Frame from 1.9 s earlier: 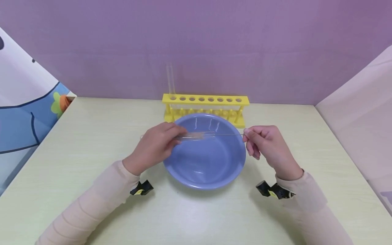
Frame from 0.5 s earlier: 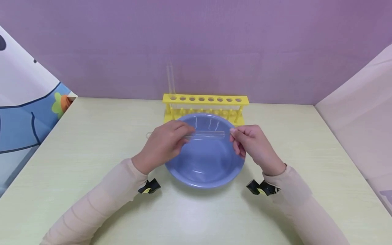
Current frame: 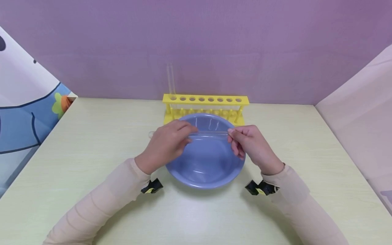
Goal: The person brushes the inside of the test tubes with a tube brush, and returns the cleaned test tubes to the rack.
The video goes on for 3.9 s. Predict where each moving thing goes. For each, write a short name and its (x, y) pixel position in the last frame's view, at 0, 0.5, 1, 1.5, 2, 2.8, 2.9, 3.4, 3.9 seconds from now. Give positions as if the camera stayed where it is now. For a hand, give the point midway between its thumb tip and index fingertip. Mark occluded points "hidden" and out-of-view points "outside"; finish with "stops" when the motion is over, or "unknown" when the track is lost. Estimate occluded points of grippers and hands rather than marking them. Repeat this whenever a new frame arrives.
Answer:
wire-handled tube brush: (194, 134) (195, 134) (196, 134) (197, 134) (200, 134) (204, 133) (205, 134) (210, 133) (214, 133)
right hand: (228, 138) (230, 136) (231, 136) (230, 136) (233, 135) (238, 132) (239, 131) (246, 130) (249, 130)

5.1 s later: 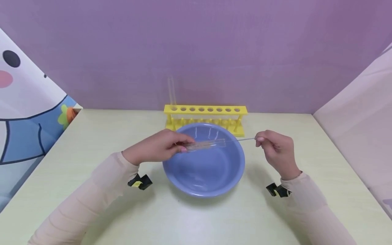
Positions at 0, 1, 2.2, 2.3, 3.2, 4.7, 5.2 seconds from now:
clear glass test tube: (187, 147) (182, 148) (176, 150) (175, 150) (168, 151) (155, 150) (159, 150)
wire-handled tube brush: (221, 142) (226, 143) (231, 144) (231, 144) (235, 144) (246, 141) (243, 142)
left hand: (191, 150) (186, 151) (178, 152) (177, 152) (171, 153) (159, 150) (161, 151)
right hand: (256, 138) (260, 140) (269, 138) (270, 139) (275, 140) (286, 140) (283, 140)

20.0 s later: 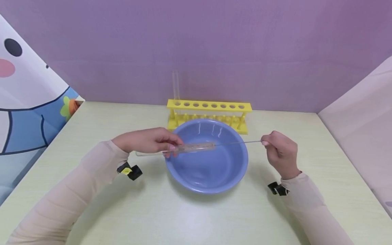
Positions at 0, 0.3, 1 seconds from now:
wire-handled tube brush: (227, 144) (232, 142) (235, 140)
right hand: (262, 141) (268, 140) (273, 136)

